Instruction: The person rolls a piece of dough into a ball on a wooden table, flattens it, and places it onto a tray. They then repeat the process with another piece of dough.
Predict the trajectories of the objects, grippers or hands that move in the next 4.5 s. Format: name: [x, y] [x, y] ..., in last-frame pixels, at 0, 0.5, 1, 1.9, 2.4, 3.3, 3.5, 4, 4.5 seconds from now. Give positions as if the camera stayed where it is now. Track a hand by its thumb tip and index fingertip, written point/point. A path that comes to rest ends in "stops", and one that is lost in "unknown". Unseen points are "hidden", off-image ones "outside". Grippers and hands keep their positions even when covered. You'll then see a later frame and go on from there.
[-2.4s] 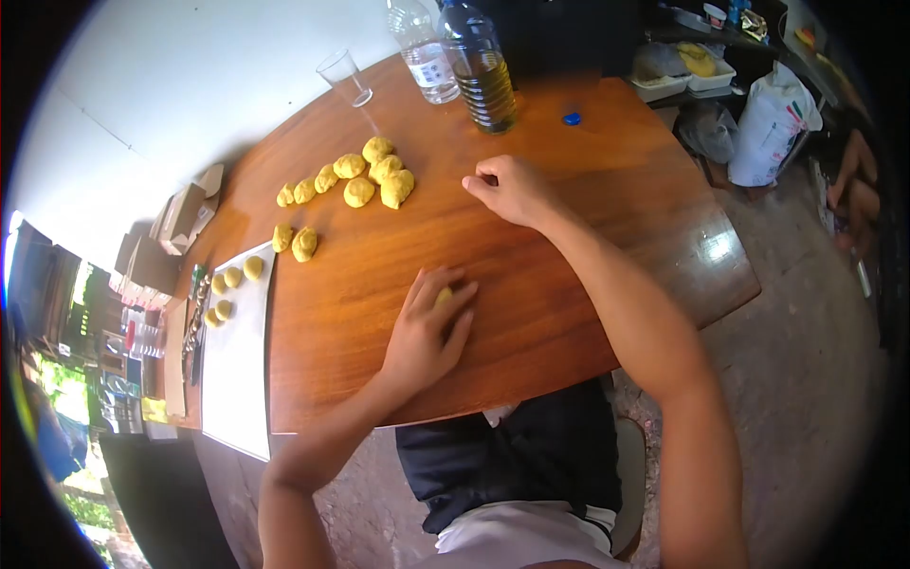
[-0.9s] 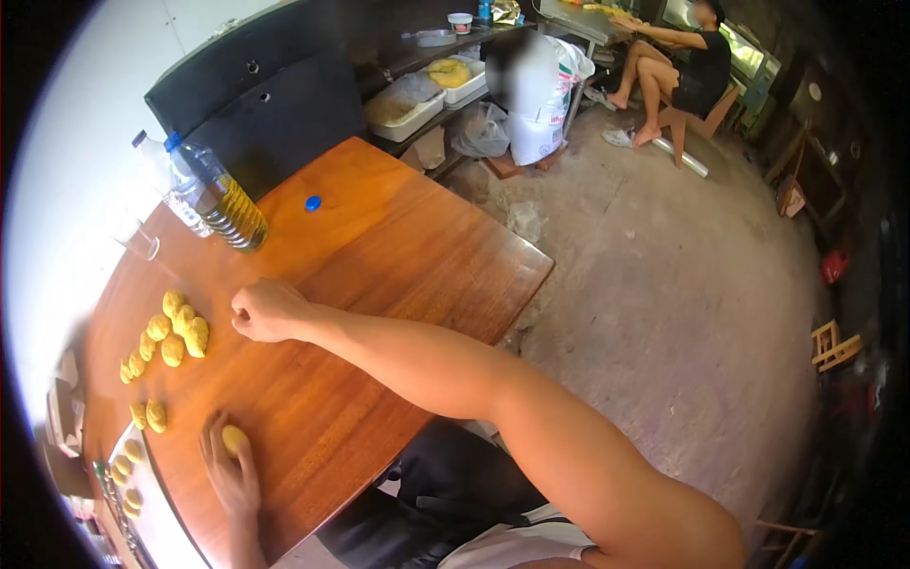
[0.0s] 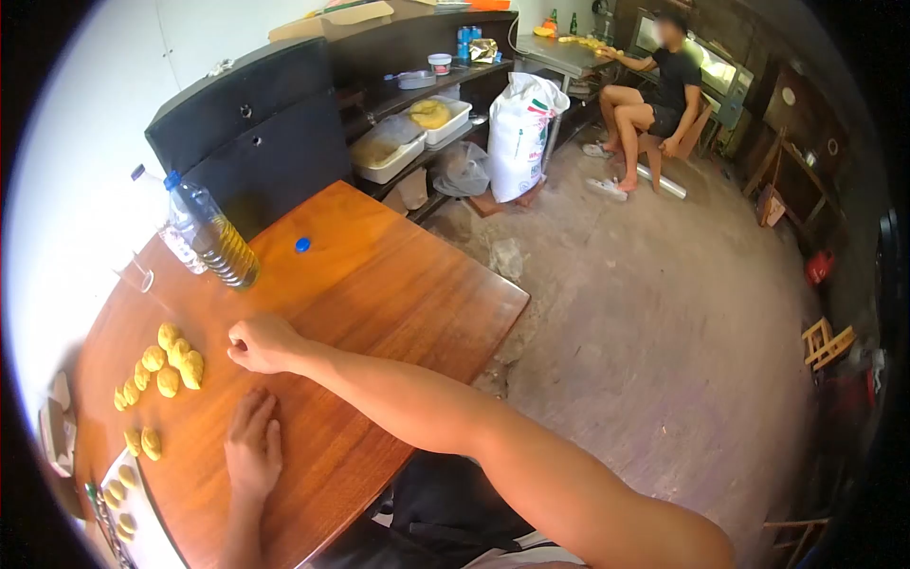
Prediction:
yellow dough ball: hidden hidden [234, 454] [236, 471] [239, 482] [260, 510] [214, 460] stops
left hand: [268, 434]/[264, 405] [244, 446]/[232, 423] [238, 437]/[228, 416] [245, 460]/[232, 440] [243, 467]/[238, 465] [259, 486]/[255, 484] [220, 451]/[216, 451] [220, 448]/[211, 434] [218, 449]/[207, 429]

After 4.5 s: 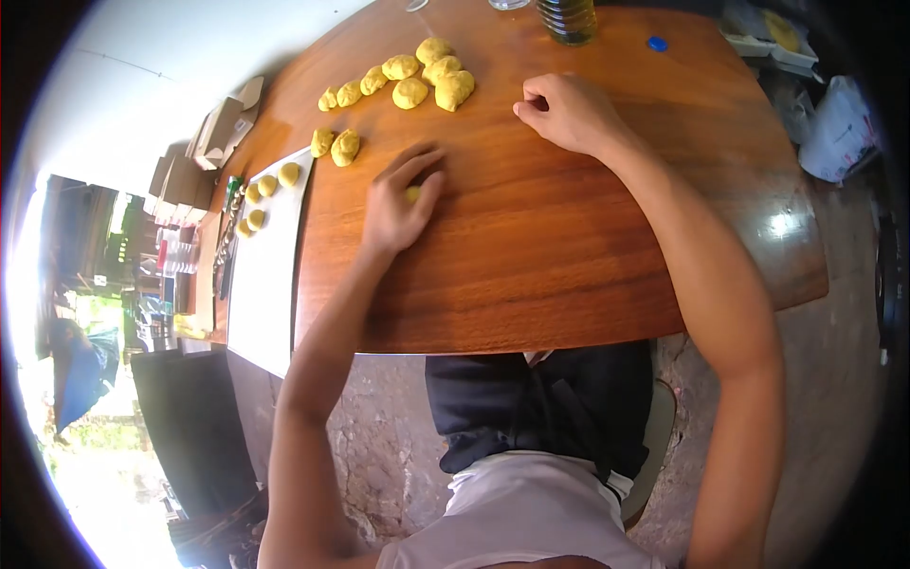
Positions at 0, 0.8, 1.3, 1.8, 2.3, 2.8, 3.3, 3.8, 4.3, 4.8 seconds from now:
yellow dough ball: [412, 193] [465, 243] [465, 248] [471, 234] [478, 220] hidden hidden hidden hidden [492, 189]
left hand: [438, 184]/[439, 157] [489, 248]/[493, 223] [478, 239]/[473, 226] [470, 243]/[460, 244] [493, 225]/[496, 217] [508, 233]/[510, 216] [501, 244]/[516, 203] [535, 199]/[544, 161] [529, 199]/[543, 166] [508, 182]/[515, 154]

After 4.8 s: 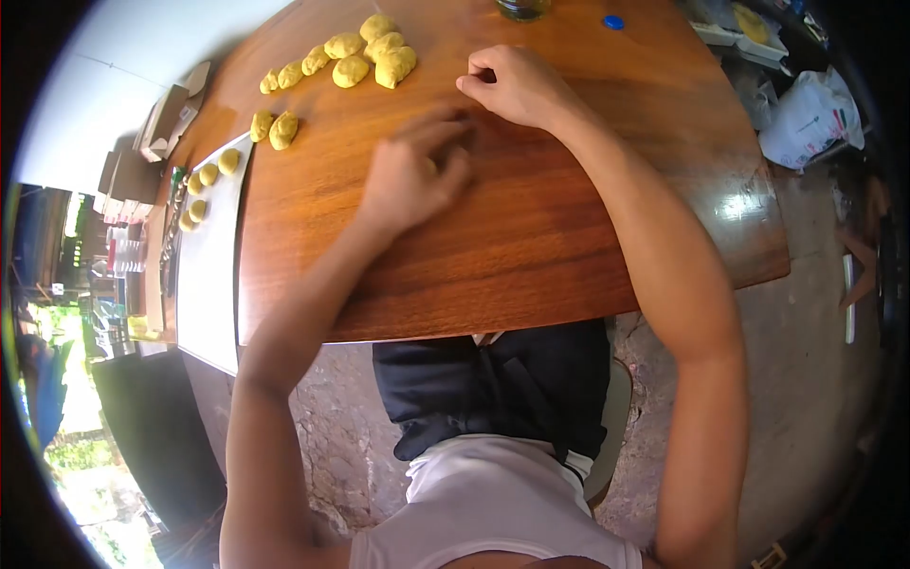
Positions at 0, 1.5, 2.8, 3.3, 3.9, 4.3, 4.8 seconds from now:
yellow dough ball: [429, 166] [418, 157] [408, 170] [391, 182] [397, 196] [403, 191] [408, 190]
left hand: [447, 158]/[454, 129] [433, 150]/[430, 145] [374, 100]/[370, 92] [366, 92]/[372, 86] [370, 96]/[376, 90] [377, 96]/[380, 92] [380, 97]/[381, 94]
right hand: [459, 82]/[484, 85] [466, 82]/[491, 88] [405, 180]/[412, 146] [421, 183]/[377, 160] [395, 160]/[389, 140] [415, 200]/[401, 162] [421, 220]/[389, 176]

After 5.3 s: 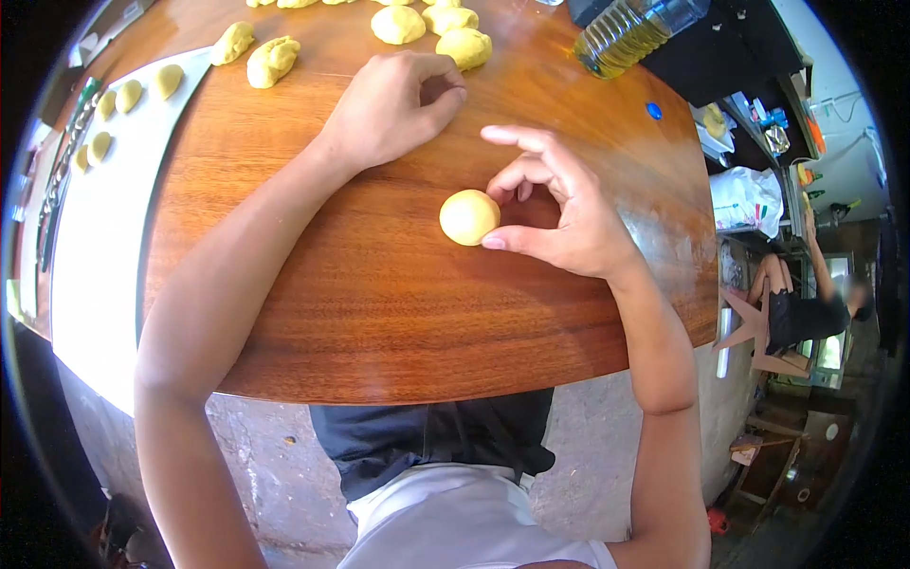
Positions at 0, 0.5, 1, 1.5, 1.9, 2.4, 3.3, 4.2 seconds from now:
yellow dough ball: [469, 218] [463, 217] [462, 218] [460, 217] [467, 201] [454, 202] [476, 208] [491, 208]
right hand: [491, 245]/[482, 140] [502, 229]/[507, 110] [502, 233]/[487, 133] [480, 254]/[457, 172] [482, 225]/[463, 163] [506, 202]/[506, 120] [466, 248]/[440, 166] [511, 242]/[476, 144]

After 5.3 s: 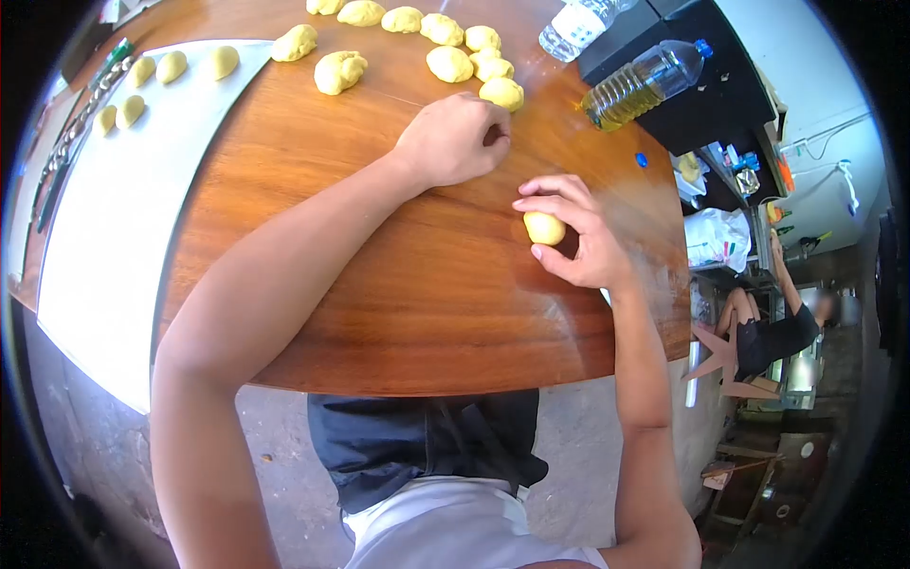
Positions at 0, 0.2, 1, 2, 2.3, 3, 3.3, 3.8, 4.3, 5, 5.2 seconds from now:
yellow dough ball: [545, 225] [550, 226] [530, 250] [556, 286] [514, 249] [558, 254] [508, 271] [537, 284] [556, 297] [536, 234] [549, 303]
right hand: [539, 244]/[523, 205] [532, 245]/[531, 206] [508, 242]/[516, 237] [527, 267]/[538, 258] [487, 244]/[501, 234] [532, 248]/[546, 233] [484, 262]/[498, 249] [511, 274]/[524, 264] [525, 286]/[544, 274] [509, 232]/[524, 221] [524, 298]/[539, 289]

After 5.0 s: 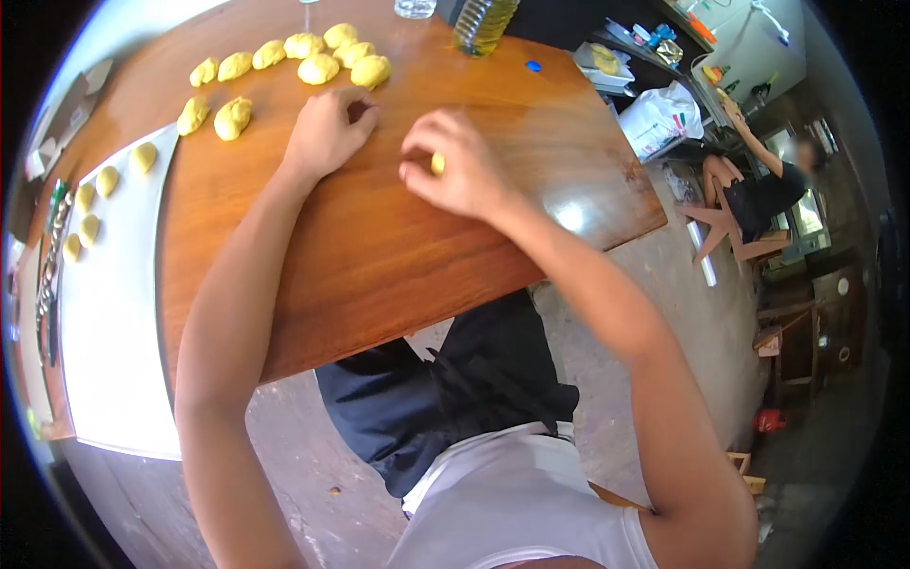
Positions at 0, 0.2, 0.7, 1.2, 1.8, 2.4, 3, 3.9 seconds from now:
yellow dough ball: [438, 164] [475, 215] [465, 197] [462, 168] [456, 190] [449, 213] [420, 135] hidden
right hand: [413, 173]/[422, 157] [450, 220]/[459, 206] [437, 193]/[450, 188] [430, 169]/[441, 161] [382, 194]/[394, 176] [425, 235]/[434, 209] [388, 157]/[405, 137] [380, 144]/[392, 132]

